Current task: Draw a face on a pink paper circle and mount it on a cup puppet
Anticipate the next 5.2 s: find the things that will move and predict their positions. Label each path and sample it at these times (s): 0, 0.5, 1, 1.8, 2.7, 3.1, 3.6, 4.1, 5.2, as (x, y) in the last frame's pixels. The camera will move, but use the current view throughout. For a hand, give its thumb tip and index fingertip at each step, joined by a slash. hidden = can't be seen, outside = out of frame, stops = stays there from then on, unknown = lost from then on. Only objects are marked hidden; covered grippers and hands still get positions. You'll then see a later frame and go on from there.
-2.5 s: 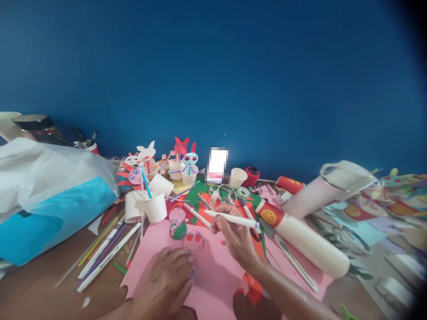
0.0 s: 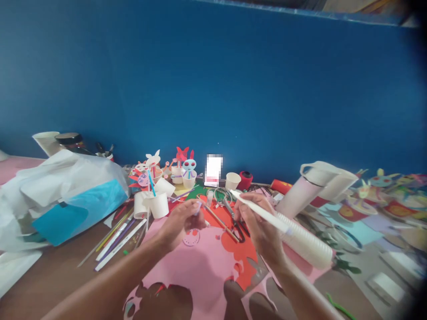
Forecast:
white marker with purple end: (259, 211) (228, 248) (216, 271) (211, 278) (212, 226) (214, 230) (212, 234) (216, 240) (214, 234)
small purple marker cap: (198, 206) (169, 218) hidden hidden hidden hidden hidden hidden hidden
left hand: (200, 204)/(203, 206) (177, 221)/(178, 218) (172, 248)/(184, 247) (173, 255)/(189, 255) (173, 256)/(191, 252) (172, 254)/(191, 250) stops
right hand: (243, 204)/(241, 200) (217, 238)/(210, 232) (208, 264)/(199, 263) (205, 271)/(196, 272) (209, 221)/(198, 224) (203, 229)/(205, 231) (201, 235)/(204, 239) (202, 235)/(200, 234) (203, 232)/(205, 234)

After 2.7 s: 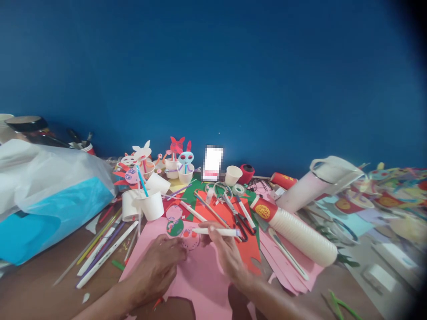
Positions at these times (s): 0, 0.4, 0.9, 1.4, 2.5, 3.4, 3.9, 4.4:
white marker with purple end: (216, 232) (216, 233) (214, 237) (218, 244) (216, 237) stops
right hand: (213, 227)/(199, 229) (204, 233)/(206, 235) (201, 239)/(205, 243) (203, 239)/(200, 238) (203, 236)/(205, 237) (204, 237)/(205, 242) (202, 238)/(203, 241) (202, 236)/(202, 239)

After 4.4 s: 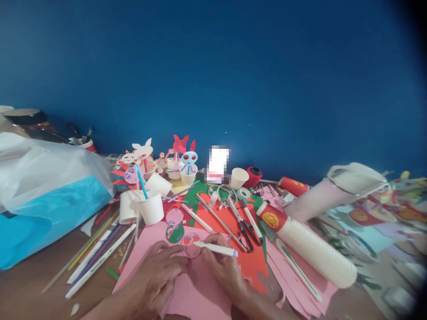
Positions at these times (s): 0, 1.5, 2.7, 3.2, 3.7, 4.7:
white marker with purple end: (216, 248) (219, 247) (222, 243) (224, 241) (221, 244) (220, 247)
right hand: (205, 246)/(204, 249) (207, 242)/(206, 242) (210, 241)/(209, 241) (213, 236)/(214, 239) (210, 241)/(211, 248) (208, 244)/(204, 242)

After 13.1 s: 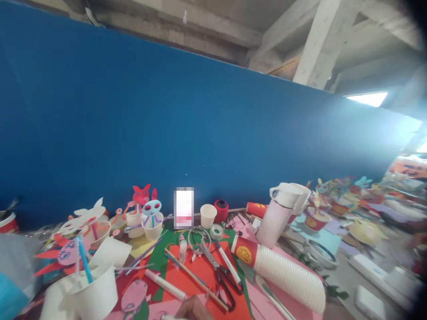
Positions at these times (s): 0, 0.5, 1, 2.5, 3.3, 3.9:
white marker with purple end: hidden hidden outside (195, 306) outside outside

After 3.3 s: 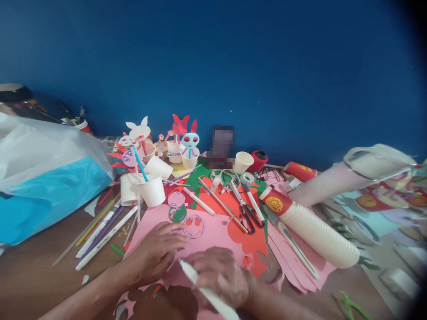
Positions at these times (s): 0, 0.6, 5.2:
white marker with purple end: (209, 293) (217, 245) (227, 231)
left hand: (171, 249)/(188, 249) (169, 246)/(186, 246) (163, 244)/(189, 234)
right hand: (197, 287)/(191, 288) (206, 241)/(206, 236) (221, 226)/(216, 232)

